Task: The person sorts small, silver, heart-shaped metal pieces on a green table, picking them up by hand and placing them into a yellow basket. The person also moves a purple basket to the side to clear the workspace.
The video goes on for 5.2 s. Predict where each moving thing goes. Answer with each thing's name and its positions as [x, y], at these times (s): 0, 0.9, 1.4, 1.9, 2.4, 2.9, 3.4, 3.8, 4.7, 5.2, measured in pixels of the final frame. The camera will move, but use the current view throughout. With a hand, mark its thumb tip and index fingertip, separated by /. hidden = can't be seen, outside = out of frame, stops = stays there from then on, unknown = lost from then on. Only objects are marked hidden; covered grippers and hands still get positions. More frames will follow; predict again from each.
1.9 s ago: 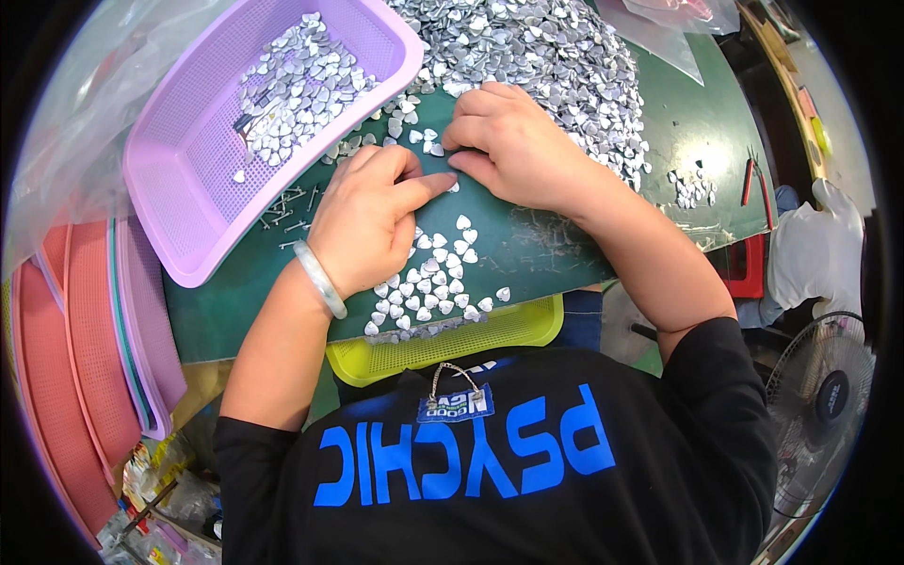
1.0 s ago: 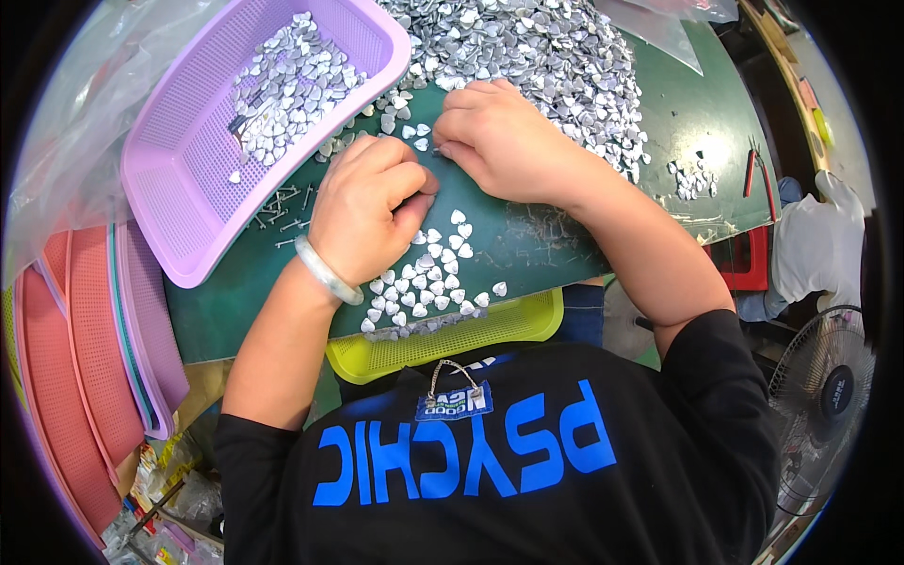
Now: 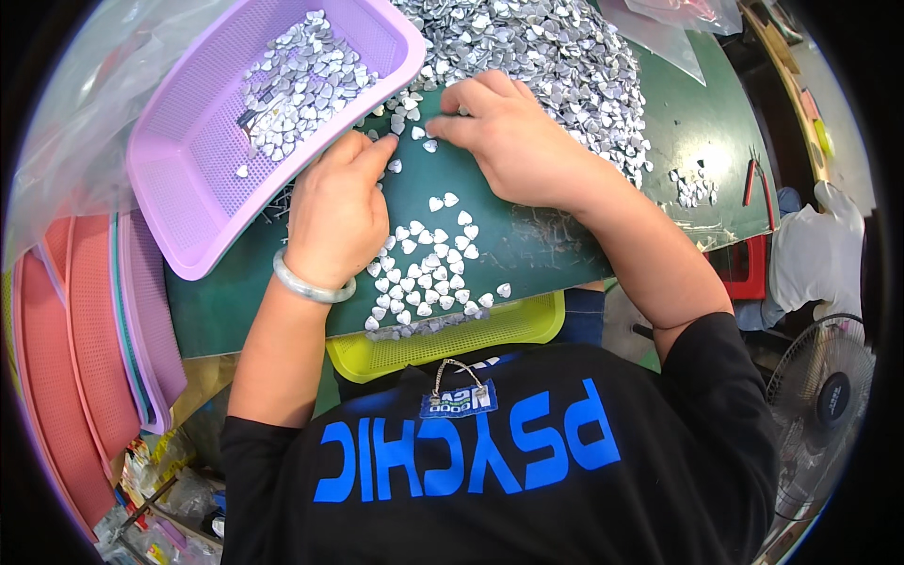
left hand: [359, 182]/[393, 152] [348, 189]/[365, 166] [349, 208]/[360, 190] [337, 237]/[353, 217] [336, 240]/[357, 213] [350, 195]/[358, 169] [369, 207]/[375, 197] [353, 198]/[369, 166] [362, 211]/[387, 181] [351, 210]/[377, 181]
right hand: [470, 139]/[437, 133] [446, 155]/[439, 147] [459, 173]/[433, 163] [444, 191]/[399, 181] [441, 188]/[395, 183] [426, 171]/[393, 168] [429, 169]/[413, 159] [437, 159]/[425, 150] [454, 140]/[403, 126] [454, 161]/[443, 164]

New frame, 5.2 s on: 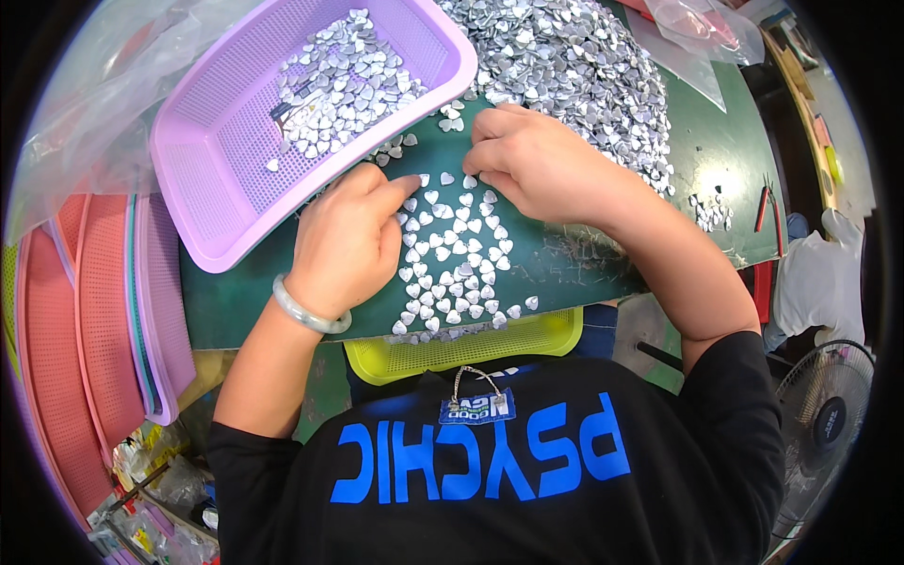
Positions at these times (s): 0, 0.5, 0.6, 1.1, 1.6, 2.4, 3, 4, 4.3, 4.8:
left hand: [382, 213]/[410, 186] [378, 208]/[398, 188] [380, 211]/[397, 190] [378, 206]/[398, 187] [386, 215]/[413, 193] [439, 191]/[443, 179] [413, 175]/[430, 166] [450, 184]/[443, 168] [434, 170]/[433, 168] [422, 177]/[433, 160]
right hand: [487, 173]/[475, 174] [430, 179]/[422, 177] [430, 180]/[425, 176] [454, 170]/[456, 168] [488, 98]/[476, 93] [494, 173]/[483, 168] [495, 141]/[463, 126] [479, 168]/[468, 158] [483, 165]/[473, 168] [502, 140]/[493, 132]

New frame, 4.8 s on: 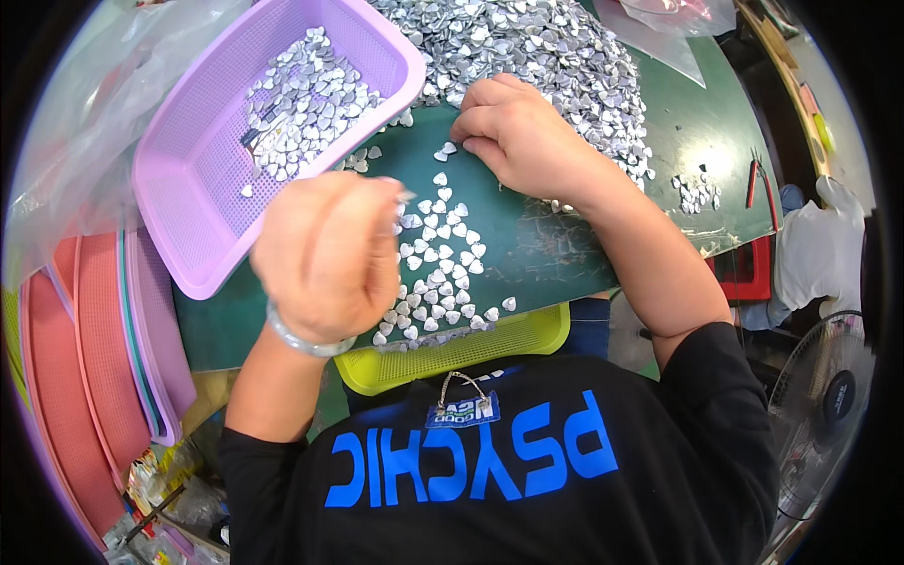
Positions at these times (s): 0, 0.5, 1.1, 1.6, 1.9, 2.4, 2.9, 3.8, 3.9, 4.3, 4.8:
left hand: [380, 191]/[386, 174] [377, 200]/[392, 170] [388, 178]/[408, 158] [395, 187]/[429, 157] [393, 195]/[438, 166] [398, 200]/[442, 175] [398, 185]/[448, 156] [400, 192]/[436, 181] [399, 193]/[436, 181] [406, 195]/[457, 175] [341, 234]/[383, 196]
right hand: [470, 141]/[460, 134] [458, 144]/[452, 140] [450, 151]/[446, 151] [503, 131]/[474, 134] [503, 132]/[471, 124] [495, 123]/[464, 116] [487, 145]/[480, 143] [482, 144]/[478, 143] [484, 138]/[479, 137] [496, 136]/[482, 141] [515, 164]/[472, 153]

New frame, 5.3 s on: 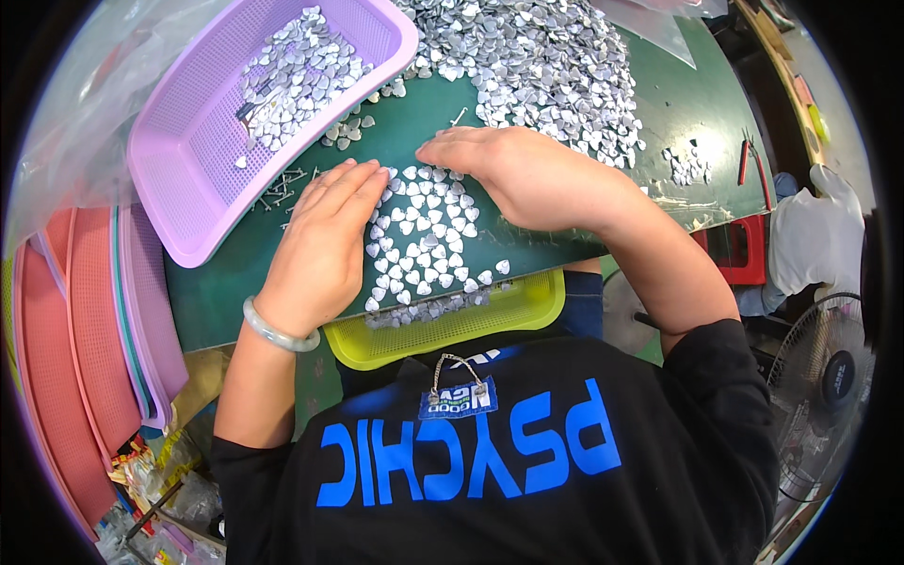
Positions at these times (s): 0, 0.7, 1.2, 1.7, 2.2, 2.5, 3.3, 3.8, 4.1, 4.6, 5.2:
batch of silver heart-shaped pieces: [424, 237] [435, 240] [434, 247] [438, 271] [430, 272] [428, 299] hidden hidden hidden hidden hidden
left hand: [349, 219]/[380, 173] [387, 228]/[406, 174] [390, 234]/[408, 182] [399, 280]/[419, 227] [404, 304]/[385, 238] [418, 325]/[415, 273] [406, 283]/[415, 249] [467, 153]/[446, 97] [445, 138]/[431, 128] [436, 177]/[428, 158] [303, 225]/[304, 201]
right hand: [475, 175]/[424, 155] [485, 197]/[423, 172] [470, 212]/[421, 191] [459, 272]/[431, 240] [458, 280]/[443, 211] [460, 339]/[421, 274] [516, 175]/[492, 142] [502, 141]/[487, 121] [500, 128]/[486, 118] [464, 139]/[449, 113] [447, 133]/[424, 97]

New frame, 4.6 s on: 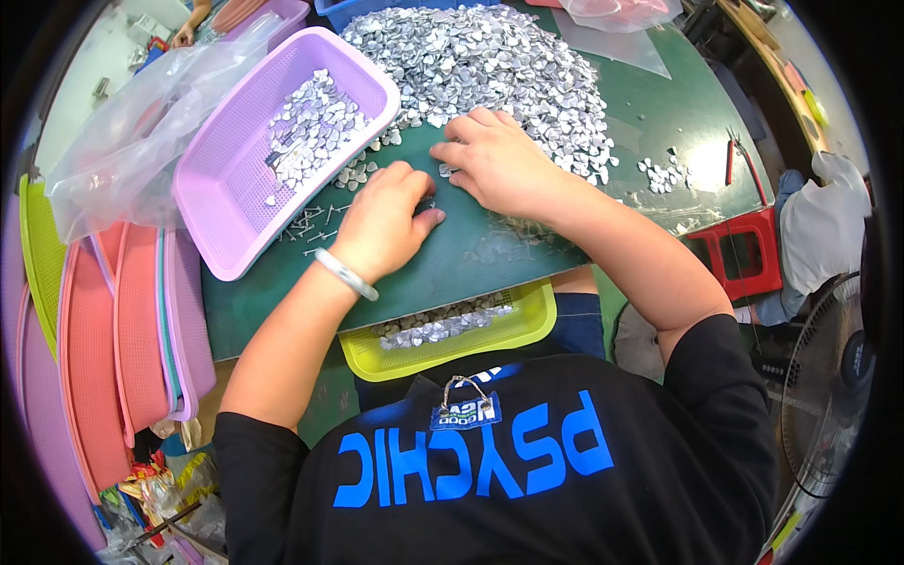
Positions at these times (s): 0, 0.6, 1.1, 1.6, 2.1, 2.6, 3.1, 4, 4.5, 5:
purple plastic basket: [285, 150] [285, 150] [282, 146] [279, 135] [280, 130] [285, 133] [290, 143] stops
left hand: [433, 211]/[426, 195] [323, 254]/[322, 233] [291, 207]/[288, 194] [290, 184]/[282, 176] [299, 179]/[290, 171] [306, 196]/[308, 187] [367, 246]/[385, 210] [362, 303]/[376, 275] [382, 288]/[381, 273] [379, 299]/[382, 285]
right hand: [455, 177]/[441, 156] [440, 173]/[418, 143] [414, 77]/[408, 43] [395, 156]/[389, 128] [395, 164]/[383, 110] [405, 223]/[364, 200] [462, 200]/[428, 179] [456, 260]/[444, 251] [413, 256]/[413, 246] [417, 248]/[408, 244]

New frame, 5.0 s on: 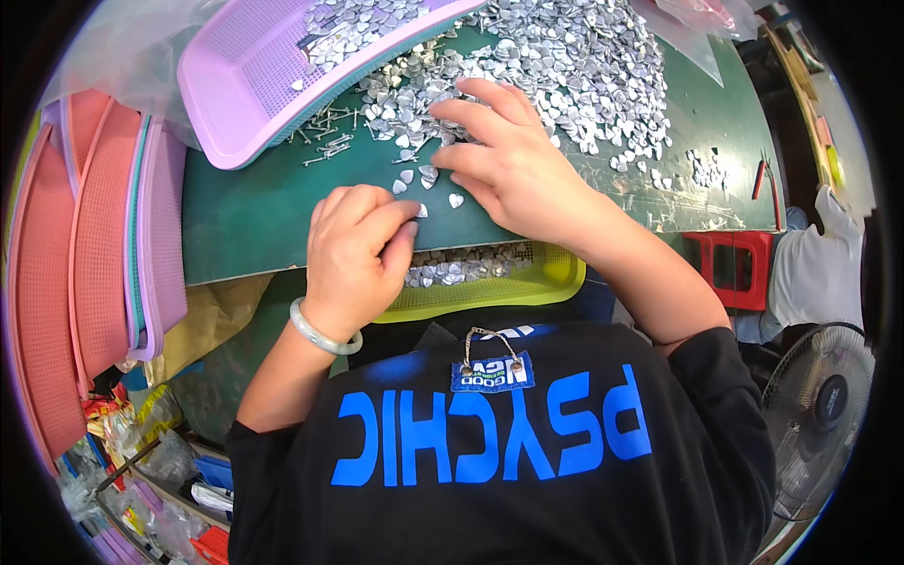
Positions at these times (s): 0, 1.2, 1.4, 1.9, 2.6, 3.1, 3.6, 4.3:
left hand: [403, 226]/[411, 210] [394, 188]/[391, 182] [394, 209]/[395, 193] [396, 214]/[395, 206] [401, 225]/[399, 217] [252, 102]/[246, 88] [313, 154]/[317, 132] [400, 180]/[402, 173]
right hand: [458, 175]/[448, 168] [441, 171]/[429, 165] [438, 169]/[436, 163] [450, 179]/[437, 174] [440, 184]/[435, 178] [428, 8]/outside [408, 201]/[408, 196] [495, 139]/[493, 127]

